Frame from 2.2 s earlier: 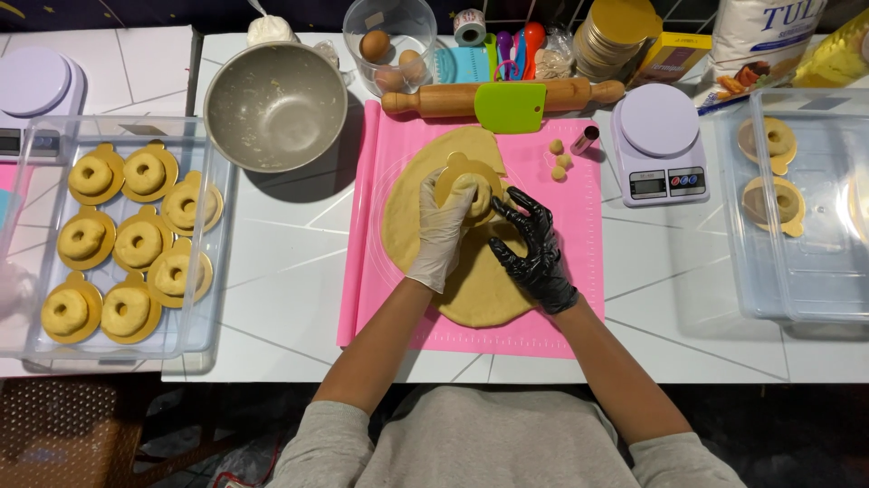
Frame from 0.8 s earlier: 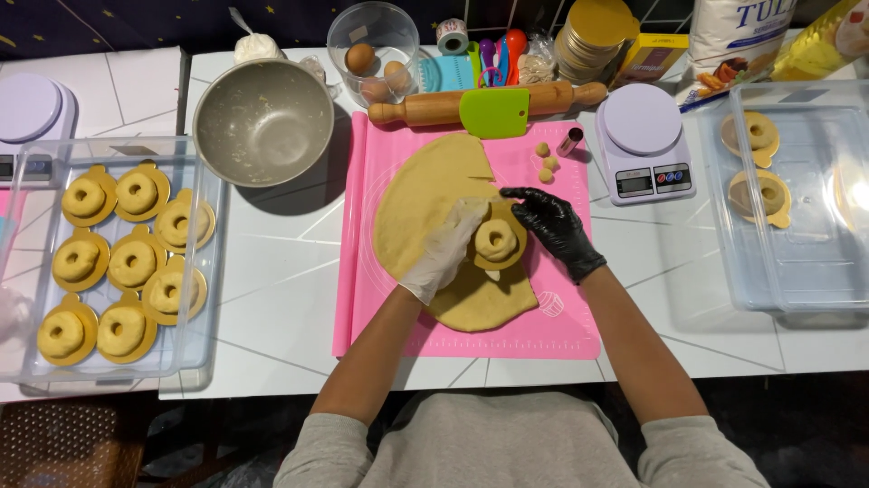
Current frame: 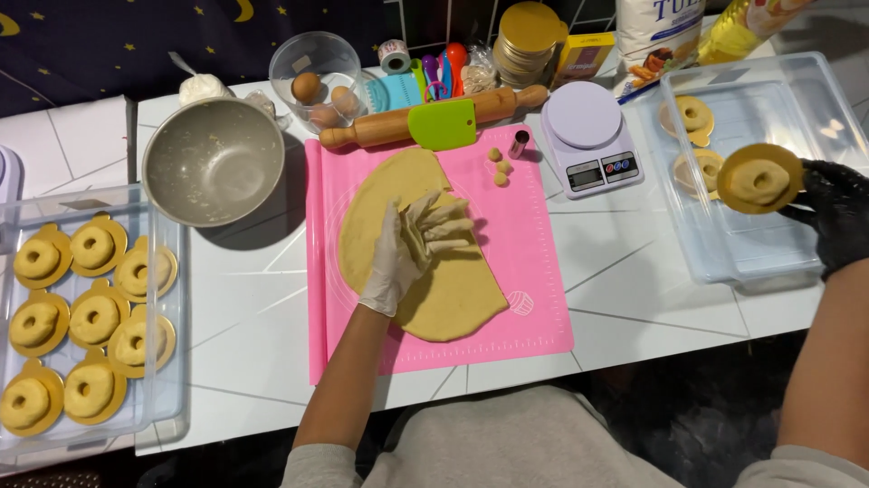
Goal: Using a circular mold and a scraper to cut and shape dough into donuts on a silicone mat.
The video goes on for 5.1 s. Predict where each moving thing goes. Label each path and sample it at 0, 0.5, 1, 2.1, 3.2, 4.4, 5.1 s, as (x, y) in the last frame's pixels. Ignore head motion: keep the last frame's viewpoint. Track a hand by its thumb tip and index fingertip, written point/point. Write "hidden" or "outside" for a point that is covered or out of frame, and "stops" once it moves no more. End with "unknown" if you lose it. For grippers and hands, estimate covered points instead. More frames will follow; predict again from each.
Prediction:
dough donut on gold board: (759, 179) (734, 234) stops
left hand: (395, 194)/(444, 190) (373, 198)/(417, 177) (369, 213)/(398, 183) (383, 225)/(424, 183) (391, 213)/(439, 207) (407, 211)/(404, 205) (410, 217)/(406, 206)
right hand: (798, 171)/(798, 165) (756, 221)/(757, 216) (430, 290)/(428, 271) (426, 256)/(425, 250) (442, 246)/(438, 237) (544, 119)/(538, 106) (463, 141)/(463, 124)

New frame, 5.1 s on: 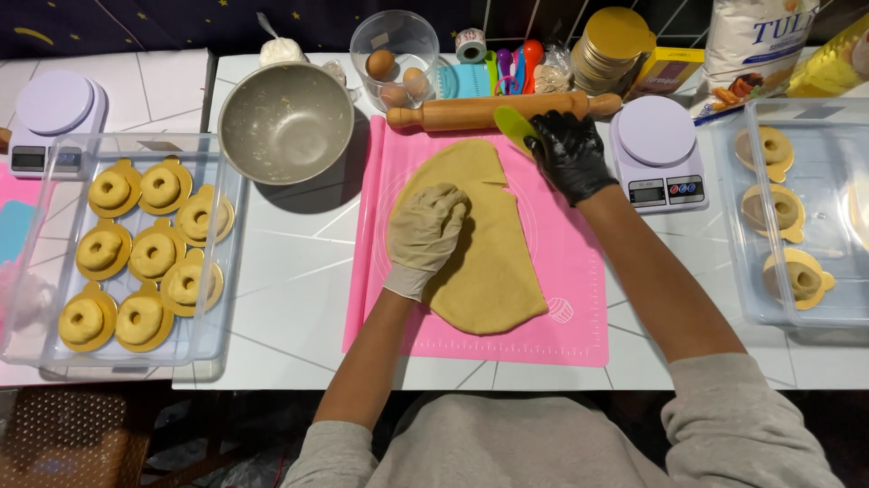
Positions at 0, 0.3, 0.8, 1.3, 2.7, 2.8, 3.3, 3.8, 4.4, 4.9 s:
green dough scraper: (516, 130) (526, 199) (513, 197) (495, 185) (488, 191) (489, 187) (483, 175) (490, 191) (501, 203) (501, 202)
left hand: (464, 208)/(461, 197) (481, 223)/(478, 190) (479, 224)/(476, 191) (478, 224)/(477, 189) (479, 225)/(476, 194) (479, 225)/(476, 194) (479, 225)/(477, 196) (479, 223)/(472, 191) stops
right hand: (525, 141)/(530, 125) (523, 207)/(535, 176) (512, 208)/(524, 177) (497, 186)/(506, 152) (491, 190)/(498, 156) (491, 185)/(499, 151) (486, 179)/(493, 152) (493, 193)/(502, 164) (504, 210)/(516, 183) (504, 211)/(519, 179)

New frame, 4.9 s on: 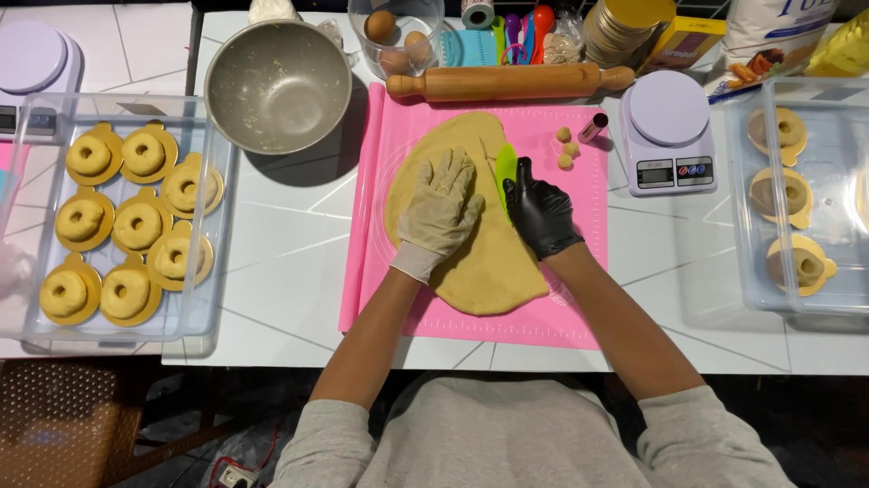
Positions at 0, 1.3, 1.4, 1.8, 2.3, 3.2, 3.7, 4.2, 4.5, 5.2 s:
green dough scraper: (506, 179) (510, 244) (524, 238) (496, 244) (489, 247) (523, 198) (513, 200) (509, 190) (515, 205) (517, 213)
left hand: (482, 202)/(473, 163) (450, 179)/(452, 159) (450, 179)/(451, 160) (452, 181)/(453, 159) stops
right hand: (508, 188)/(525, 155) (522, 239)/(514, 226) (543, 236)/(528, 224) (513, 241)/(505, 230) (504, 244)/(490, 233) (525, 210)/(537, 176) (520, 215)/(529, 178) (517, 203)/(524, 171) (519, 213)/(529, 182) (524, 224)/(531, 193)

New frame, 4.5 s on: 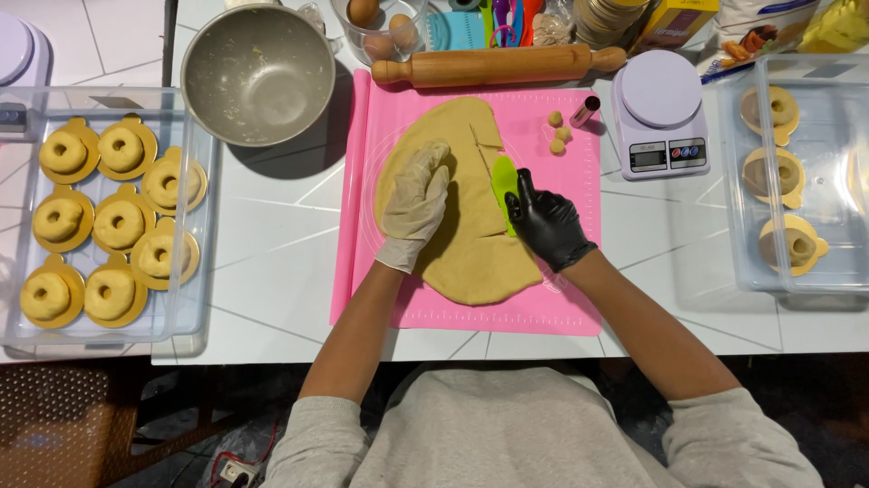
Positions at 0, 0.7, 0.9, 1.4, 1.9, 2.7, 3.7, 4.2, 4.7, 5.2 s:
green dough scraper: (505, 190) (508, 198) (504, 186) (501, 184) (506, 189) (516, 97) (583, 176) (595, 170) (595, 170) (586, 171)
right hand: (510, 198)/(519, 166) (516, 209)/(522, 178) (515, 200)/(521, 170) (510, 195)/(519, 169) (512, 199)/(523, 170) (511, 122)/(518, 96) (607, 172)/(607, 144) (522, 185)/(538, 175) (488, 167)/(495, 150) (577, 195)/(606, 158)

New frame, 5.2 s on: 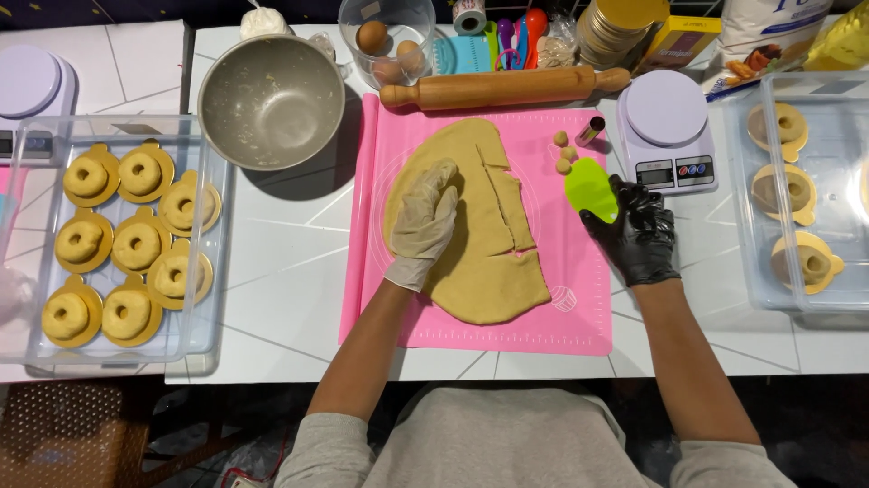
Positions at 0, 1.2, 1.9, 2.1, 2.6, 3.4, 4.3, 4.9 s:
green dough scraper: (591, 191) (577, 209) (574, 206) (554, 163) (462, 157) (475, 136) (529, 139) (537, 147)
left hand: (453, 190)/(453, 167) (564, 282)/(566, 249) (556, 267)/(563, 235) (451, 188)/(461, 180) (389, 171)/(401, 173) stops
right hand: (583, 215)/(610, 178) (585, 222)/(618, 196) (571, 215)/(586, 190) (553, 178)/(571, 148) (486, 160)/(476, 137) (494, 147)/(493, 117) (529, 137)/(547, 91) (504, 195)/(507, 179)

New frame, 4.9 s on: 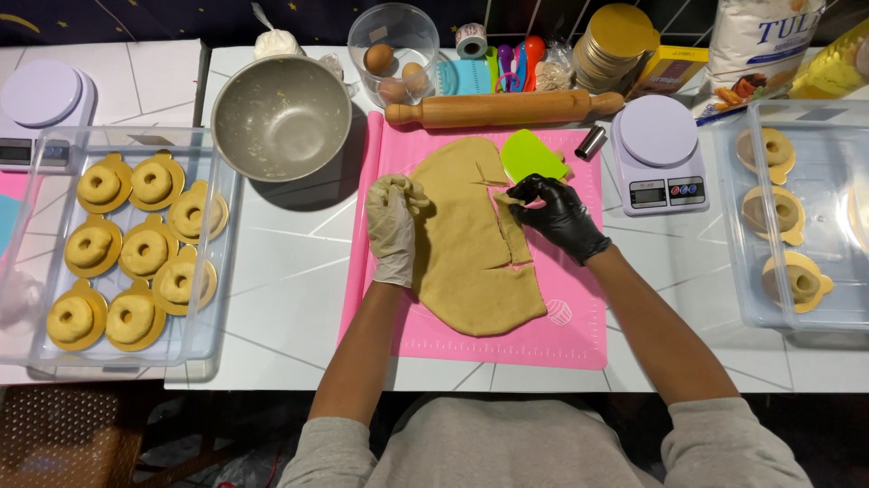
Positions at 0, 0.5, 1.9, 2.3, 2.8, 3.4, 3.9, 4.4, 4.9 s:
cut strip of dough: (512, 226) (520, 244) (506, 217) (503, 214) (505, 216) (503, 216) (513, 240) (547, 219) (663, 143)
left hand: (394, 182)/(405, 181) (397, 182)/(406, 181) (507, 211)/(517, 191) (496, 202)/(505, 182) (489, 203)/(507, 185) (486, 202)/(501, 182) (499, 210)/(509, 201) (503, 215)/(510, 186) (486, 199)/(512, 189)
right hand: (504, 209)/(508, 194) (530, 245)/(523, 236) (624, 212)/(630, 191) (670, 224)/(674, 192) (667, 213)/(696, 178) (615, 215)/(705, 182) (530, 238)/(533, 222) (569, 217)/(571, 202) (701, 134)/(698, 139)

